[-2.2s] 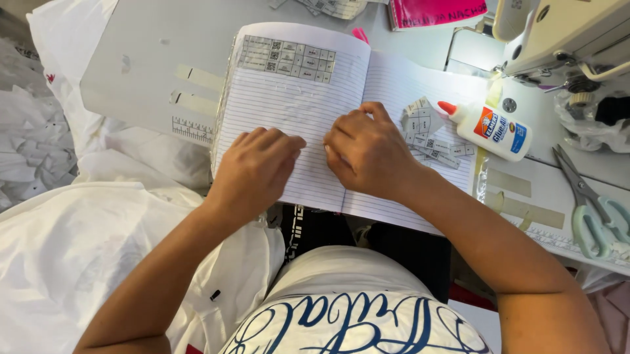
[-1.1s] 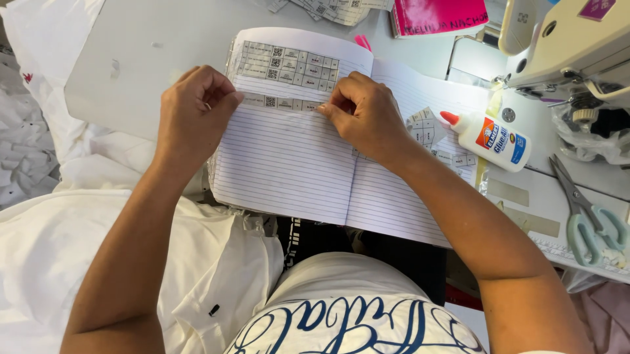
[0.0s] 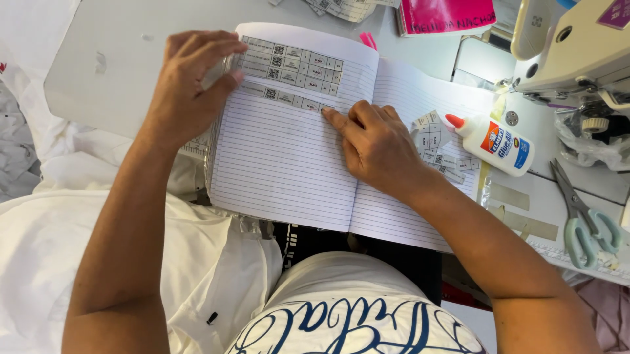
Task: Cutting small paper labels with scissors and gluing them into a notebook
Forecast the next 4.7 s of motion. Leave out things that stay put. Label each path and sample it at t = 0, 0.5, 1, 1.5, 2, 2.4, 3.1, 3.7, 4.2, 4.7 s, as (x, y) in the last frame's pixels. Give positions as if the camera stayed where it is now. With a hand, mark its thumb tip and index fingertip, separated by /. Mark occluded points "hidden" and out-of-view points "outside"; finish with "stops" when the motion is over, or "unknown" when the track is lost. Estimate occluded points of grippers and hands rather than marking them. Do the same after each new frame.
printed paper label strip with QR code: (282, 97) (285, 90) (283, 87) (282, 88) (281, 87) (282, 88) stops
left hand: (237, 74)/(243, 47) (246, 81)/(250, 53) (227, 61)/(242, 46) (242, 81)/(243, 49) (240, 80)/(242, 48) (242, 78)/(242, 48) (237, 67)/(254, 55) (233, 66)/(254, 53) (229, 69)/(254, 55) (232, 78)/(252, 53)

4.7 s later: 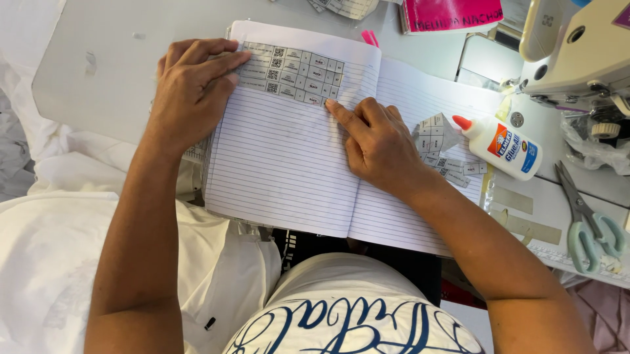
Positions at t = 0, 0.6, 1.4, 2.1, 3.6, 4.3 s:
printed paper label strip with QR code: (283, 90) (285, 114) stops
white glue bottle with orange cap: (502, 148) (502, 148) (490, 144) (461, 152) (373, 112) (386, 104)
left hand: (229, 81)/(249, 55) (212, 57)/(238, 47) (347, 89)/(338, 65) (318, 84)/(335, 78) stops
right hand: (355, 130)/(332, 101) (383, 115)/(364, 84) (493, 171)/(503, 120) (471, 167)/(472, 141) (401, 113)/(377, 102) (409, 107)/(390, 91)

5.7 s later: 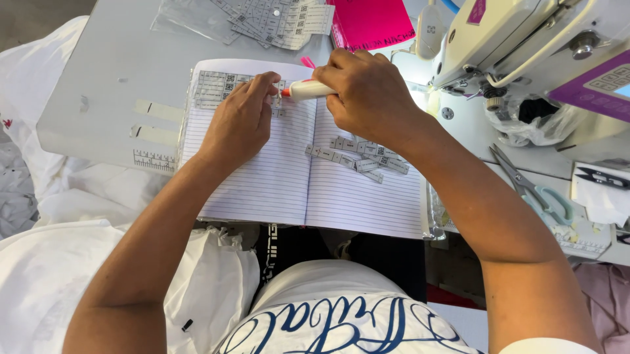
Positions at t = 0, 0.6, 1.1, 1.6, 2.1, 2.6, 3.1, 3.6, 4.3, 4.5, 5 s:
white glue bottle with orange cap: (323, 88) (361, 84) (403, 119) (428, 126) (444, 142) (380, 133) (351, 97) stops
left hand: (262, 101)/(277, 80) (268, 100)/(285, 79) (271, 84)/(287, 66) (260, 88)/(281, 65) (264, 104)/(281, 80) (162, 82)/(168, 79) (164, 95)/(171, 89) (173, 108)/(178, 88) (187, 119)/(175, 91) (188, 119)/(174, 90) (185, 120)/(181, 87)
right hand: (336, 92)/(318, 77) (375, 97)/(365, 70) (413, 134)/(412, 103) (433, 139)/(439, 113) (449, 151)/(458, 130) (387, 148)/(394, 117) (361, 98)/(362, 84) (256, 140)/(244, 113) (206, 185)/(190, 147) (202, 162)/(193, 133) (265, 99)/(237, 92)

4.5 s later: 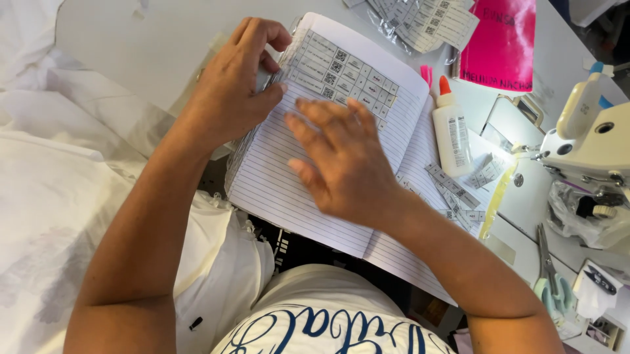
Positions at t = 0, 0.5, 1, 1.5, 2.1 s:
left hand: (279, 90)/(285, 49) (277, 90)/(294, 50) (293, 81)/(307, 72) (289, 75)/(298, 74) (285, 75)/(297, 57)
right hand: (292, 159)/(290, 116) (376, 102)/(349, 81) (399, 147)/(380, 120) (392, 145)/(377, 116) (397, 146)/(382, 117)

